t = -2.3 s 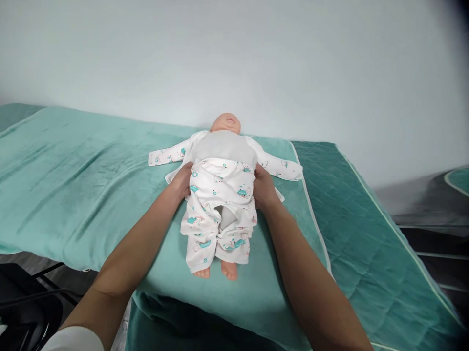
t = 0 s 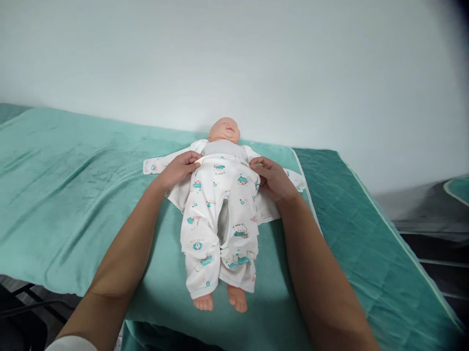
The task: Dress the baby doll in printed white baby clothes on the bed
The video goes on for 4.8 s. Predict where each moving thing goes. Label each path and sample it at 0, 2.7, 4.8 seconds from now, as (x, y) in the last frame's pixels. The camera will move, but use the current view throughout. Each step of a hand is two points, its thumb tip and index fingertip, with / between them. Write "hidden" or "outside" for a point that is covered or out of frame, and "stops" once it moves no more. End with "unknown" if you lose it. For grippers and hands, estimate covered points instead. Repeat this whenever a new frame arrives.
left hand: (201, 165)/(203, 164) (211, 167)/(217, 167) (206, 164)/(210, 168)
right hand: (249, 166)/(251, 166) (236, 177)/(234, 171) (237, 183)/(234, 172)

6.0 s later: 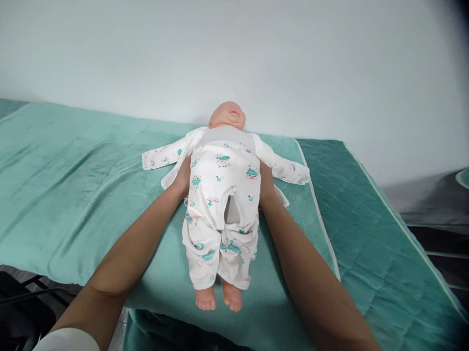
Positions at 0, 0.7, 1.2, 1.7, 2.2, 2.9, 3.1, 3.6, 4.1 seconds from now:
printed white baby pants: (224, 209) (222, 206) (221, 204) (220, 205) (220, 207) (222, 197) stops
right hand: (241, 167)/(241, 169) (245, 163)/(245, 164) (256, 156)/(256, 155) (243, 154)/(243, 155) (235, 155)/(240, 161) (232, 130)/(238, 140) (232, 129)/(239, 140) (233, 131)/(239, 140) (234, 134)/(238, 139)

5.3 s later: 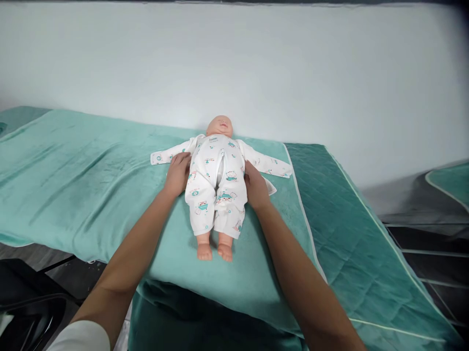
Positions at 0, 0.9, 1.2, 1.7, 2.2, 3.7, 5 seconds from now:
printed white baby pants: (217, 184) (212, 187) (211, 192) (213, 190) (213, 195) (212, 193) (218, 194)
left hand: (192, 168)/(196, 157) (188, 172)/(194, 163) (186, 172)/(193, 155) (188, 172)/(197, 162) (186, 172)/(194, 166) (210, 247)/(221, 236) (185, 192)/(191, 195)
right hand: (245, 174)/(241, 161) (202, 241)/(198, 245) (212, 251)/(205, 250) (231, 240)/(228, 239) (245, 240)/(243, 242) (227, 205)/(226, 200) (235, 206)/(231, 202)

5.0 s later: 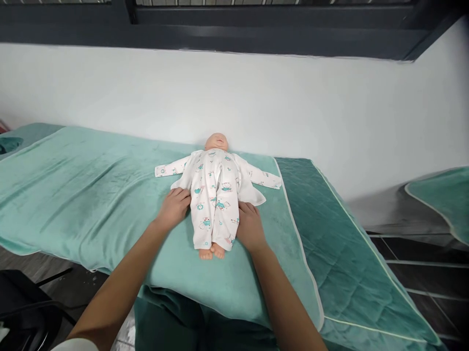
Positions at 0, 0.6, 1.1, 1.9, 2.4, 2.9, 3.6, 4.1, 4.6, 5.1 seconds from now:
left hand: (186, 201)/(192, 204) (175, 189)/(175, 187) (173, 186)/(170, 189) (170, 183)/(170, 188) (214, 191)/(215, 194) (218, 157)/(225, 157) (213, 149)/(214, 151) (216, 146)/(217, 149) (217, 150)/(216, 152) (221, 151)/(217, 151)
right hand: (231, 214)/(228, 211) (252, 203)/(248, 199) (254, 193)/(259, 195) (240, 164)/(240, 164) (222, 156)/(227, 158) (226, 154)/(227, 158) (223, 147)/(222, 150) (223, 150)/(220, 151) (217, 152)/(219, 152) (215, 157)/(218, 154)

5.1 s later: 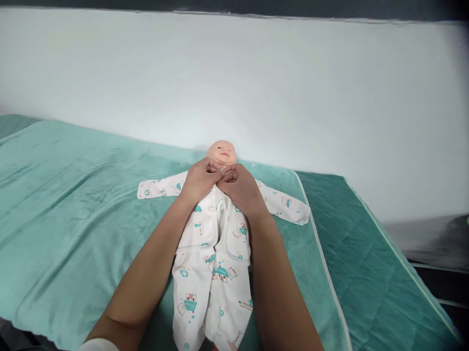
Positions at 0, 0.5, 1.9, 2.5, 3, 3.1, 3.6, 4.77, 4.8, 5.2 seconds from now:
left hand: (227, 172)/(221, 171) (222, 172)/(223, 170) (210, 173)/(221, 171) (210, 187)/(213, 186) (213, 192)/(215, 194) (214, 191)/(215, 194) (215, 189)/(217, 192) (221, 195)/(219, 192) (220, 195)/(219, 192) (217, 197)/(217, 195)
right hand: (218, 181)/(223, 174) (218, 181)/(222, 172) (223, 178)/(221, 174) (223, 189)/(229, 188) (229, 197)/(230, 201) (230, 198)/(229, 199) (230, 190)/(229, 194) (220, 201)/(218, 195) (220, 202)/(218, 194) (218, 212)/(226, 208)

